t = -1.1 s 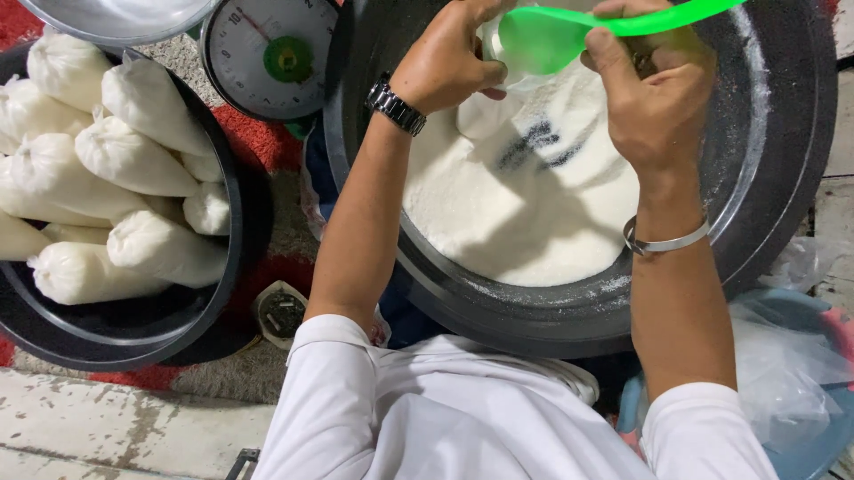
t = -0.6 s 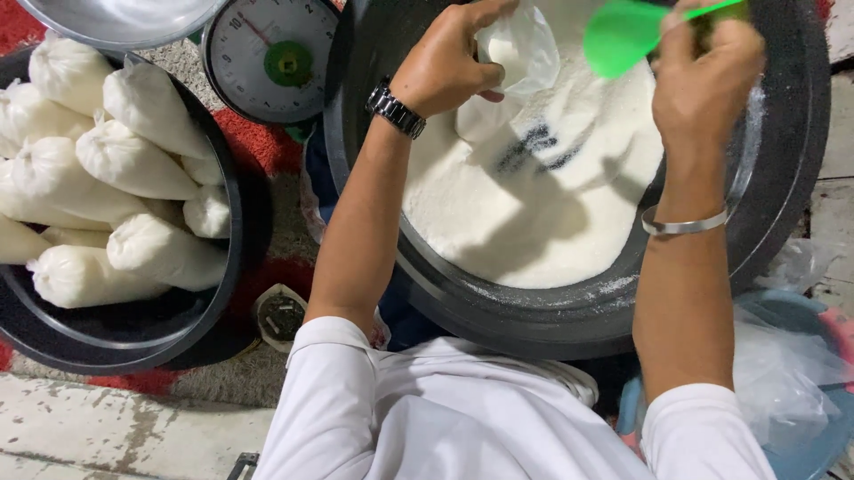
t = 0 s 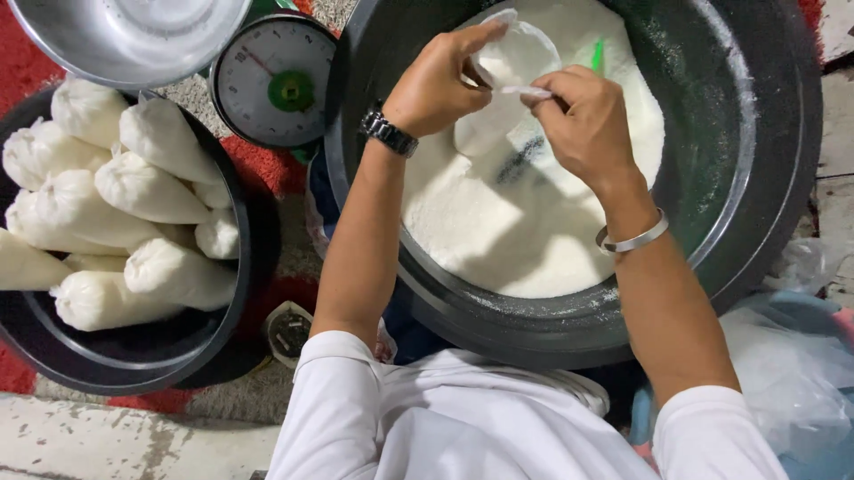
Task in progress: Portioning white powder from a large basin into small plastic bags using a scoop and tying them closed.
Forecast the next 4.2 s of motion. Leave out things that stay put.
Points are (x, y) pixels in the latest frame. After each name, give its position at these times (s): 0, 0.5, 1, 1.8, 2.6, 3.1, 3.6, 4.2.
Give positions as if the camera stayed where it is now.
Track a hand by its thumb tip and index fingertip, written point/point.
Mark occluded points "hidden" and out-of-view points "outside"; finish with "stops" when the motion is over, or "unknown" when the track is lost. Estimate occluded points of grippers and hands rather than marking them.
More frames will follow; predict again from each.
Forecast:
green plastic scoop: (596, 61) (596, 61) (596, 61) (596, 61) (632, 74) (617, 59) (608, 49) (639, 19)
clear plastic bag partly filled with powder: (504, 88) (528, 98) (521, 100) (516, 97) (521, 95) (526, 94) (520, 97) (511, 99)
left hand: (481, 95)/(509, 26) (518, 79)/(530, 21) (505, 79)/(511, 48) (474, 98)/(502, 59) (494, 107)/(517, 44) (496, 109)/(520, 43) (493, 108)/(516, 39) (489, 109)/(507, 43)
right hand: (531, 99)/(528, 97) (554, 68)/(553, 60) (551, 75)/(545, 66) (586, 73)/(587, 54) (658, 69)/(662, 64) (637, 61)/(645, 53) (640, 50)/(640, 43) outside

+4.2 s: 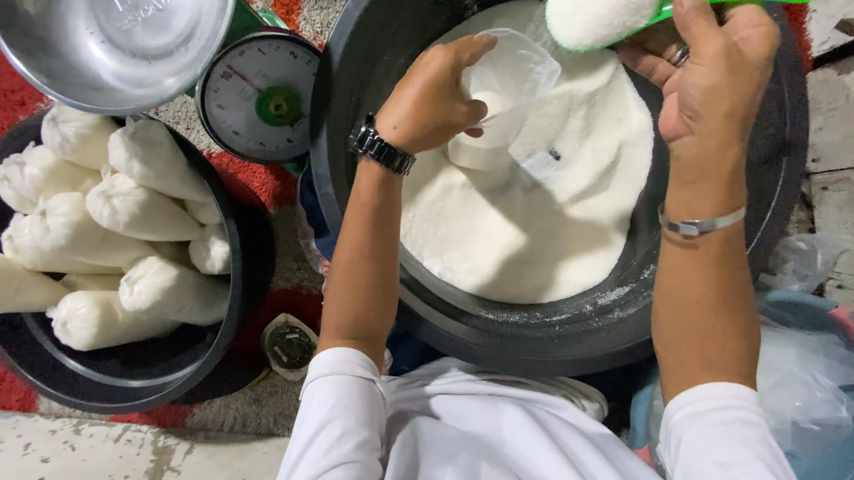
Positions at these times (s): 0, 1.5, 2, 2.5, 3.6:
green plastic scoop: (621, 16) (534, 70) stops
clear plastic bag partly filled with powder: (496, 101) (482, 120) stops
right hand: outside (598, 37)/(602, 38) (601, 39)/(606, 35) stops

